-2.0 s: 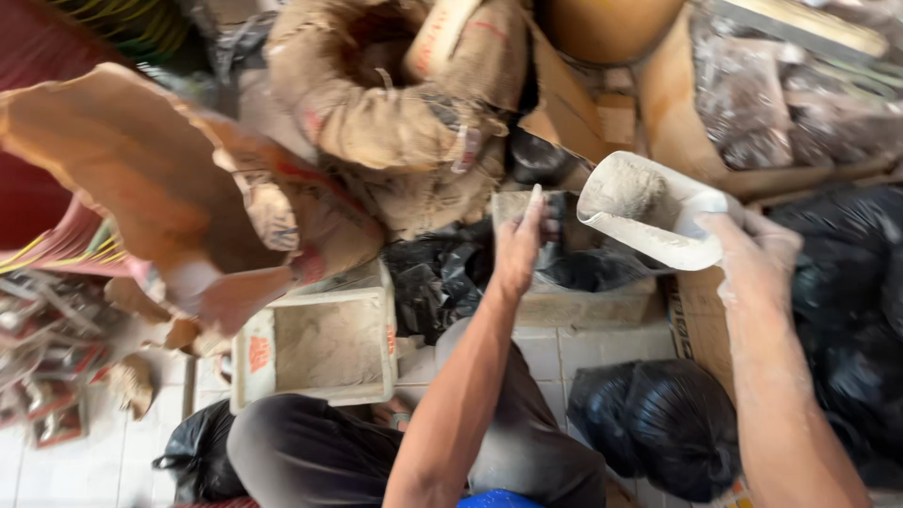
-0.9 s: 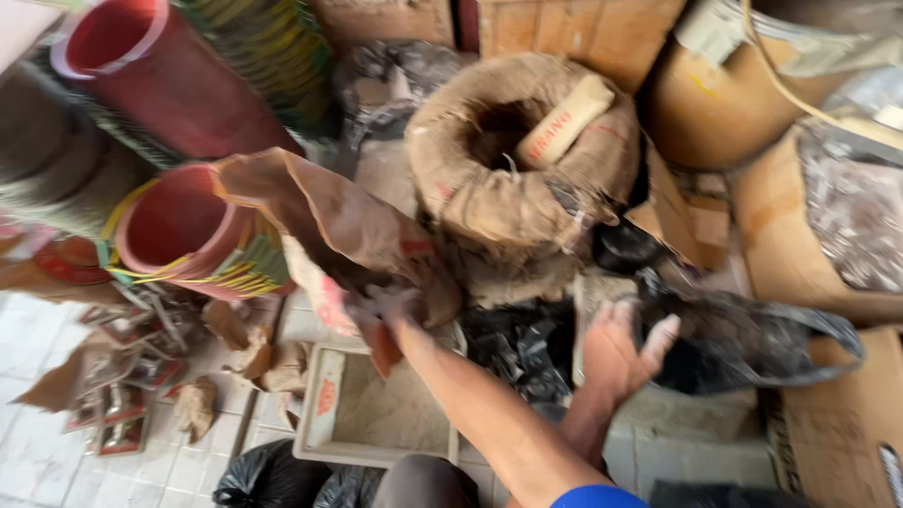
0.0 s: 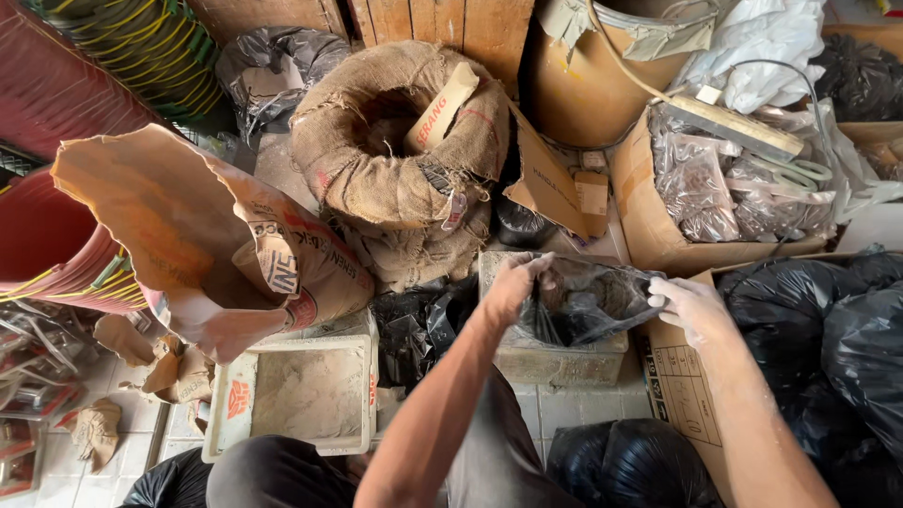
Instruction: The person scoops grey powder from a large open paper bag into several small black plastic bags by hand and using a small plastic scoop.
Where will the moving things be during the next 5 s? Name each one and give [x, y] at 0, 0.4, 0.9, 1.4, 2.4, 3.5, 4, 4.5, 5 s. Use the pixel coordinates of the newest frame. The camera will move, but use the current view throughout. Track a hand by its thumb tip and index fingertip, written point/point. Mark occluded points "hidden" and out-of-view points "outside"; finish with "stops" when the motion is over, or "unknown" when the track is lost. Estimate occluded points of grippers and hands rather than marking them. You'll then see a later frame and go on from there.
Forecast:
filled black plastic bag: [586, 301] [575, 300] [591, 309] [574, 298] [577, 301] [571, 302] [570, 295] [561, 304] [564, 300]
left hand: [551, 262]/[550, 274] [521, 261]/[519, 272] [640, 232]/[629, 255] [616, 250]/[597, 283] [577, 289]/[568, 281] [565, 252]/[547, 253] [595, 256]/[592, 268] [579, 286]/[591, 272] [581, 285]/[596, 241]
right hand: [649, 281]/[652, 285] [642, 288]/[645, 293] [600, 296]/[600, 314] [605, 283]/[598, 288] [589, 301]/[594, 290] [581, 358]/[582, 365] [583, 315]/[593, 317] [574, 285]/[582, 280] [578, 292]/[582, 290]

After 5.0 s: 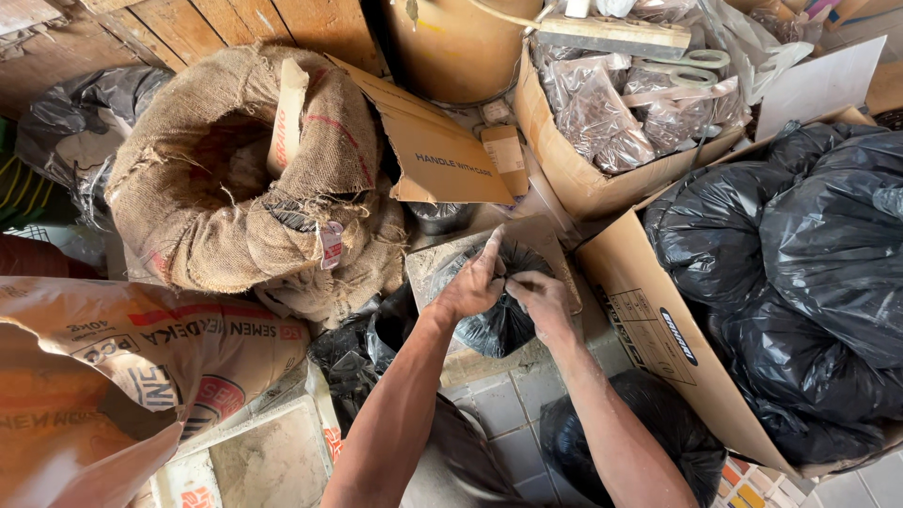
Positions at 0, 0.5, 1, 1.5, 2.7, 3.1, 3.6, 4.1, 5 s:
filled black plastic bag: [491, 301] [492, 302] [490, 301] [497, 299] [506, 290] [504, 290] [494, 303] [655, 458] outside
left hand: [500, 282]/[501, 227] [510, 281]/[522, 229] [512, 288]/[499, 295] [475, 287]/[464, 293] [502, 274]/[505, 300] [525, 303]/[521, 306] [457, 321]/[458, 298] [609, 423]/[576, 418] [695, 476]/[697, 465]
right hand: [505, 283]/[510, 279] [508, 287]/[510, 291] [505, 285]/[502, 288] [542, 295]/[550, 286] [504, 300]/[510, 282] [500, 275]/[506, 272] [529, 296]/[519, 282] outside outside

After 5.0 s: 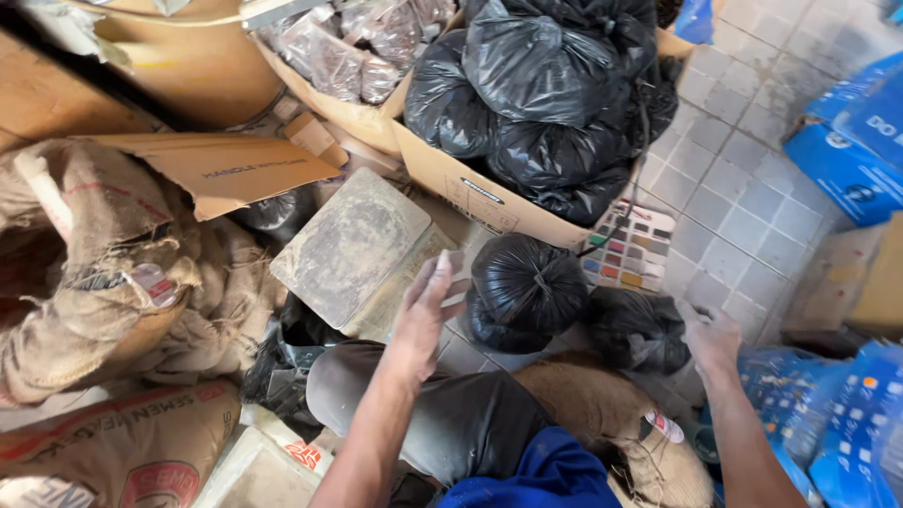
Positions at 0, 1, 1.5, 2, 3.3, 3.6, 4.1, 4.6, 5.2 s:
empty black plastic bag: hidden [283, 389] [225, 387] [230, 408] [206, 483] outside outside outside outside
left hand: [441, 259]/[466, 258] [282, 409]/[287, 415] [184, 398]/[204, 383] [187, 414]/[204, 410] outside outside outside outside outside
right hand: [679, 300]/[682, 312] [273, 369]/[290, 350] [205, 381]/[231, 382] [177, 371]/[189, 376] [228, 427]/[235, 406] [226, 488]/[238, 481] outside outside outside

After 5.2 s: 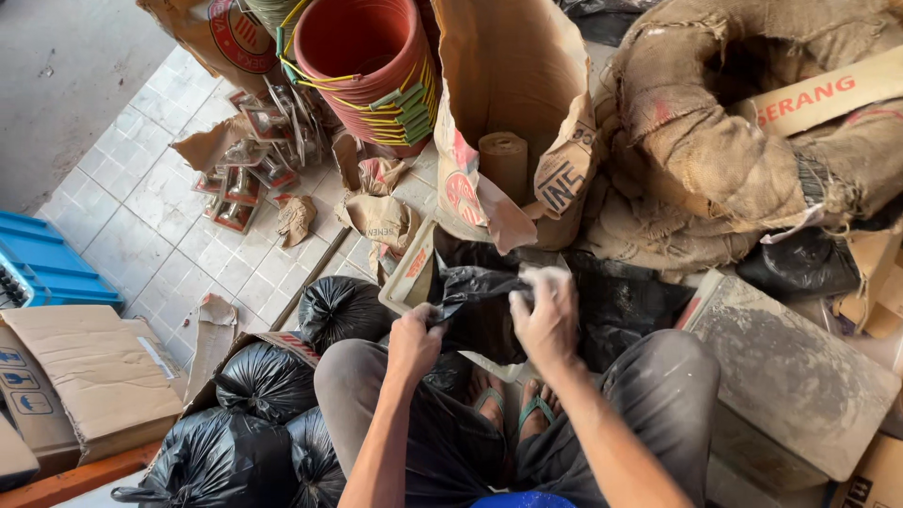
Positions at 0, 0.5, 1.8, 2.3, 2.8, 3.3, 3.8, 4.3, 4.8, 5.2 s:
white plastic scoop: [502, 164] [502, 164] [501, 142] [499, 158] [499, 158] [499, 158] [498, 157] [492, 172] [496, 165] [515, 167]
empty black plastic bag: [480, 308] [462, 306] hidden [491, 260] [317, 234] [258, 173] [232, 181] [299, 281] [386, 235] [440, 271]
large brown paper cement sack: [515, 120] [515, 120] [518, 118] [512, 130] [501, 136] [504, 123] [485, 91] [467, 92] stops
left hand: [443, 326]/[443, 318] [431, 258]/[436, 270] [473, 195]/[465, 220] [447, 226]/[426, 245] [278, 204]/[277, 208] [248, 151]/[241, 146] [281, 180]/[214, 166] [271, 271]/[276, 290] [435, 257]/[412, 281] [417, 262]/[420, 277]
right hand: [514, 294]/[523, 278] [512, 330]/[480, 321] [493, 160]/[494, 164] [529, 216]/[533, 218] [534, 227]/[537, 232] [497, 201]/[521, 217] [491, 153]/[498, 153] [490, 178]/[498, 141] [518, 160]/[494, 149] [494, 167]/[515, 164]

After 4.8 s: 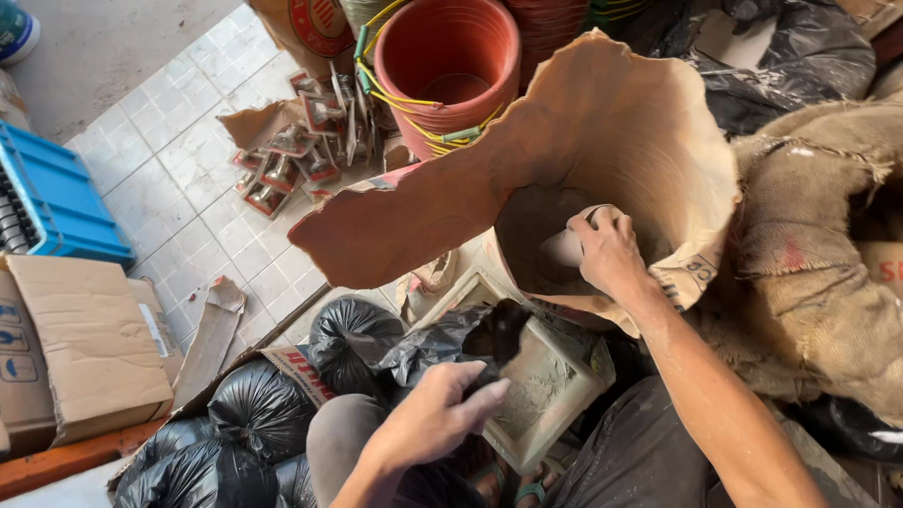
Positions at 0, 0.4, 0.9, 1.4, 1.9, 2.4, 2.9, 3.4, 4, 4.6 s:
white plastic scoop: [571, 243] [589, 245] [594, 239] [538, 187] [528, 210] [527, 204] [537, 186] [530, 221] [556, 205] [520, 212]
empty black plastic bag: [454, 343] [492, 364] [497, 355] [482, 343] [479, 339] [478, 335] [481, 343] [478, 353] stops
left hand: [507, 387]/[476, 412] [468, 348]/[466, 363] [473, 358]/[446, 375] [485, 351]/[457, 369] [490, 347]/[464, 366] [497, 347]/[472, 365] [494, 349]/[468, 368] [499, 351]/[470, 369] [504, 350]/[477, 369] [504, 353]/[478, 372]
right hand: [600, 247]/[574, 226] [567, 242]/[590, 243] [602, 251]/[613, 226] [554, 202]/[543, 186] [533, 223]/[512, 200] [545, 216]/[522, 196] [559, 196]/[550, 190] [544, 235]/[517, 224] [568, 218]/[553, 199] [526, 225]/[513, 203]

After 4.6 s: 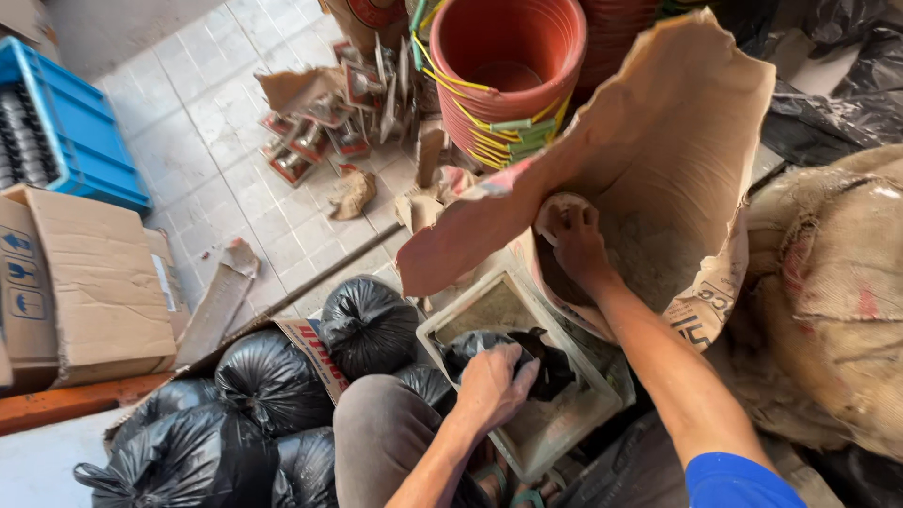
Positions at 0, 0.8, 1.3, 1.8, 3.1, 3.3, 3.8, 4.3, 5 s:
white plastic scoop: [560, 217] [639, 243] [690, 263] [673, 248] [634, 286] [615, 289] [655, 191] [616, 237] [607, 261]
left hand: [535, 364]/[506, 380] [542, 364]/[512, 380] [547, 373]/[525, 381] [543, 373]/[519, 381] [534, 367]/[511, 377] [537, 368]/[514, 378] [531, 362]/[504, 377] [519, 352]/[488, 366] [516, 340]/[497, 355]
right hand: [564, 232]/[555, 207] [633, 264]/[643, 247] [653, 271]/[685, 259] [652, 239]/[697, 220] [637, 254]/[648, 262] [626, 259]/[635, 271] [654, 207]/[665, 194] [613, 249]/[627, 244] [627, 278]/[637, 284]

